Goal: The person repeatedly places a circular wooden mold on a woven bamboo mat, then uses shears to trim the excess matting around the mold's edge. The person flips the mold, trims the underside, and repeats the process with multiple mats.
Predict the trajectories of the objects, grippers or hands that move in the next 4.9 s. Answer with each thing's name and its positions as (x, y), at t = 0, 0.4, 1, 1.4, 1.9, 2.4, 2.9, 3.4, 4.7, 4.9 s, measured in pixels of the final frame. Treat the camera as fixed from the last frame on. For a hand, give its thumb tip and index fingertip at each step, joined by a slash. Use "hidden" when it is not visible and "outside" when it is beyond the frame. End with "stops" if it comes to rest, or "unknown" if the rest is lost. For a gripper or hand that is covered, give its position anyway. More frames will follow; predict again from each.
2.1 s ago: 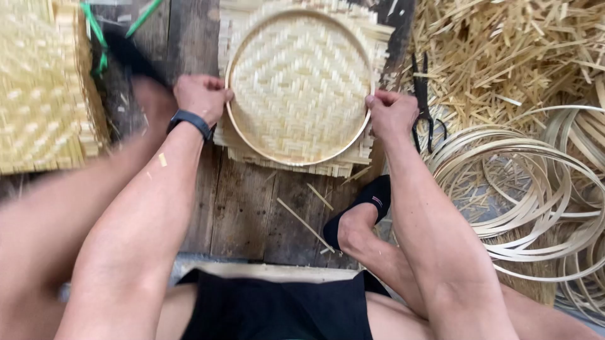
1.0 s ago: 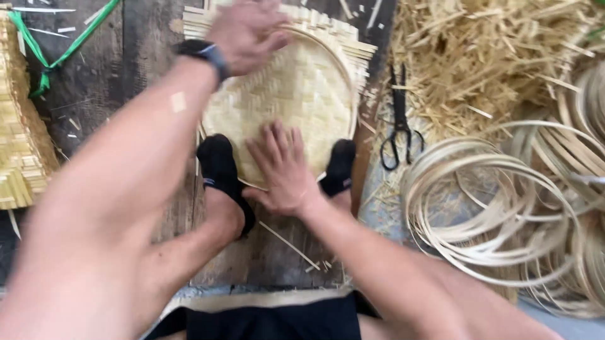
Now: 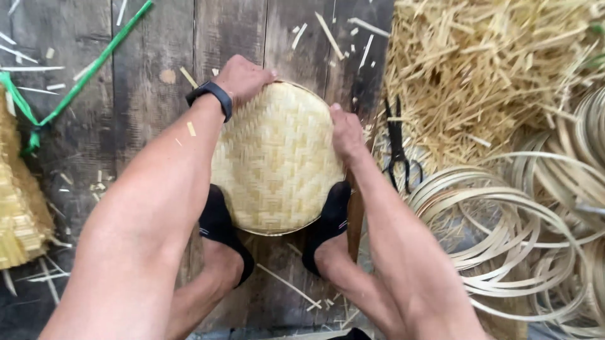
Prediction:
pale woven bamboo mat: (278, 159) (270, 152) (288, 163) (287, 177) (287, 169) (281, 170) (296, 181) (300, 180) (294, 178) (295, 179)
bamboo hoop: (278, 159) (270, 153) (288, 163) (287, 177) (287, 169) (281, 170) (296, 181) (300, 180) (294, 178) (295, 179)
round wooden mold: hidden hidden (288, 162) (288, 174) (289, 169) (283, 168) (298, 180) (301, 178) (295, 179) (295, 179)
black shears: (397, 151) (397, 151) (397, 151) (397, 151) (397, 151) (397, 151) (403, 201) (382, 173) (385, 158) (391, 167)
left hand: (275, 72)/(261, 92) (177, 110)/(192, 130) (205, 123)/(204, 115) (264, 179)/(262, 134) (268, 174)/(260, 132) (254, 157)/(282, 120) (287, 162)/(313, 131) (344, 200)/(293, 144) (295, 235)/(320, 157) (347, 201)/(318, 148)
right hand: (336, 105)/(324, 133) (348, 117)/(336, 135) (380, 141)/(380, 134) (316, 171)/(357, 149) (416, 192)/(420, 166) (401, 185)/(417, 173) (379, 218)/(388, 214) (380, 184)/(394, 184) (385, 165)/(401, 171) (390, 176)/(409, 180)

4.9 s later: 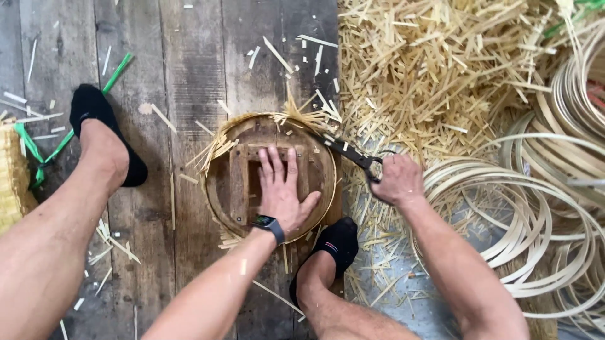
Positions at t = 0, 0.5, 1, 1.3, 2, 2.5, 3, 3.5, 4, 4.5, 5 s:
pale woven bamboo mat: (270, 178) (274, 176) (272, 180) (268, 180) (273, 182) (274, 182) (276, 181) (277, 185) stops
bamboo hoop: (270, 178) (274, 176) (272, 180) (268, 180) (273, 182) (274, 182) (276, 181) (277, 185) stops
round wooden mold: (270, 178) (274, 176) (272, 181) (268, 180) (273, 182) (274, 183) (276, 181) (277, 185) stops
black shears: (357, 158) (355, 155) (341, 155) (359, 156) (341, 151) (337, 147) (340, 146) (342, 150) (352, 172) (356, 164) (382, 151)
left hand: (323, 195)/(289, 147) (298, 216)/(307, 160) (275, 224)/(313, 181) (300, 212)/(282, 167) (303, 222)/(297, 173) (281, 231)/(302, 184) (321, 199)/(294, 152) (307, 222)/(312, 167) (293, 232)/(316, 182) (278, 230)/(318, 194) (282, 234)/(318, 204)
right hand: (373, 171)/(391, 173) (364, 169)/(384, 172) (360, 164)/(375, 164) (380, 169)/(394, 176) (360, 171)/(374, 166) (361, 166)/(371, 158) (359, 168)/(370, 160) (351, 168)/(370, 166) (356, 192)/(379, 190) (359, 182)/(386, 178) (393, 171)/(402, 179)

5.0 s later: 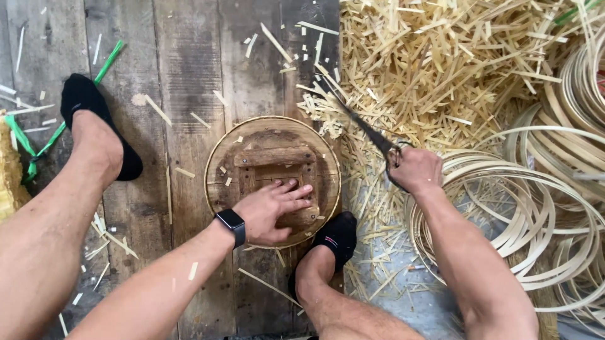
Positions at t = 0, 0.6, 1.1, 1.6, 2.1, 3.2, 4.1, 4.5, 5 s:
pale woven bamboo mat: (272, 182) (277, 187) (281, 186) (275, 192) (268, 172) (170, 155) outside stops
bamboo hoop: (272, 182) (277, 187) (281, 186) (275, 192) (268, 172) (170, 155) outside stops
round wooden mold: (273, 182) (280, 189) (281, 187) (277, 191) (271, 169) (352, 197) (298, 140) (256, 127) (256, 127)
black shears: (380, 142) (393, 128) stops
yellow woven bamboo mat: (7, 170) (7, 170) (7, 170) (7, 170) (7, 170) (7, 170) (7, 170) outside outside
left hand: (279, 230)/(315, 198) (323, 139)/(313, 135) (242, 136)/(240, 139) (217, 186)/(200, 177) (229, 209)/(218, 205) (96, 161)/(113, 154) (100, 43)/(68, 7) outside outside
right hand: (392, 162)/(402, 170) (340, 187)/(342, 186) (344, 184)/(347, 185) (340, 202)/(342, 200) (332, 193)/(338, 186) (407, 193)/(383, 161) (350, 140)/(329, 132) (325, 171)/(308, 174) (331, 180)/(319, 182)

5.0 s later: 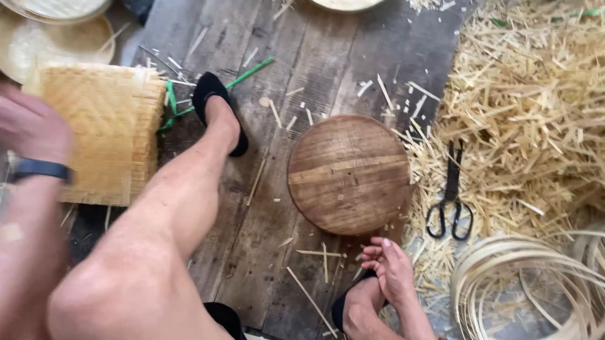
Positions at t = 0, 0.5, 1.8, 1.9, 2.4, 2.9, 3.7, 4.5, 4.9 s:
yellow woven bamboo mat: (80, 134) (344, 202) (328, 181) (330, 184) (339, 187) stops
bamboo hoop: hidden hidden hidden hidden outside (538, 295) (430, 205) (351, 181) (335, 183)
left hand: (109, 129)/(110, 134) (309, 240)/(306, 244) (297, 176)/(270, 147) (296, 178)/(270, 147) (391, 231)/(389, 201) (564, 330)/(572, 328) (334, 153)/(349, 171) (271, 132)/(282, 141) (278, 166)/(277, 159)
right hand: (387, 243)/(374, 241) (425, 226)/(405, 225) outside outside outside outside (565, 219)/(516, 209) (430, 194)/(447, 162) (397, 209)/(404, 188)

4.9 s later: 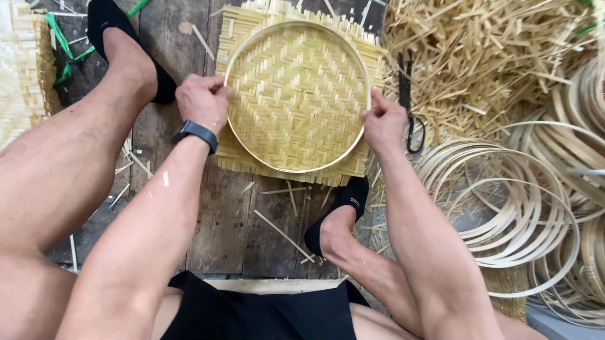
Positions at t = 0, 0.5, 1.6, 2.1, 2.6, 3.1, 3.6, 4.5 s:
round wooden mold: hidden hidden hidden hidden hidden hidden (330, 83) (298, 119)
yellow woven bamboo mat: (299, 94) (299, 94) (315, 80) (308, 96) (304, 96) (309, 96) (336, 72) (298, 117)
bamboo hoop: (298, 96) (301, 97) (312, 93) (306, 108) (300, 106) (305, 103) (330, 83) (296, 120)
left hand: (226, 86)/(222, 78) (232, 90)/(229, 81) (325, 25)/(324, 27) (326, 27)/(308, 42) (317, 28)/(305, 46) (248, 31)/(232, 58) (264, 30)/(279, 61) (248, 98)/(225, 98)
right hand: (367, 114)/(372, 89) (366, 115)/(369, 109) (269, 158)/(278, 118) (338, 41)/(336, 43) (361, 55)/(352, 87) (385, 80)/(384, 87) (413, 74)/(392, 81) (425, 104)/(444, 112)

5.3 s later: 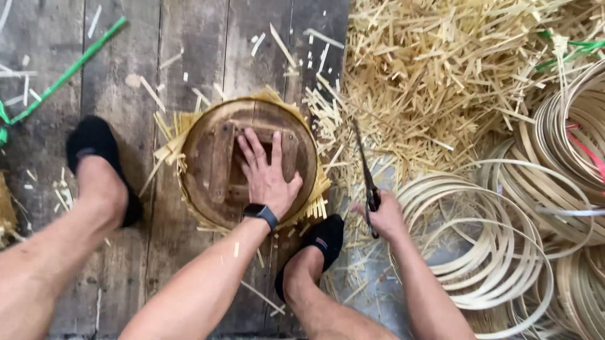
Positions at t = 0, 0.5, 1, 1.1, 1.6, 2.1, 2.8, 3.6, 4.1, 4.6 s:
round wooden mold: (250, 164) (262, 168) (267, 164) (269, 166) (259, 166) (267, 165) (268, 161) stops
black shears: (369, 184) (347, 157) (354, 154) (350, 153) (344, 155) (343, 150) (345, 139) (332, 141) (331, 130) (379, 133)
yellow woven bamboo mat: (248, 162) (260, 168) (266, 165) (268, 167) (258, 165) (266, 165) (266, 161) (266, 159) (271, 157) (273, 159)
bamboo hoop: (249, 164) (261, 168) (266, 165) (268, 167) (258, 166) (266, 165) (267, 161) (267, 159) (271, 158) (273, 160)
left hand: (300, 173)/(275, 129) (304, 192)/(296, 142) (297, 205)/(313, 157) (297, 206)/(313, 157) (317, 179)/(276, 145) (305, 202)/(290, 152) (279, 211)/(294, 168) (306, 181)/(290, 135) (292, 199)/(305, 149) (283, 208)/(308, 165)
right hand: (356, 205)/(371, 206) (362, 174)/(371, 181) (370, 170)/(377, 167) (357, 170)/(372, 164) (354, 174)/(374, 170) (357, 175)/(370, 164) (367, 156)/(379, 157) (346, 161)/(366, 157) (351, 157)/(368, 154) (388, 157)/(399, 164)

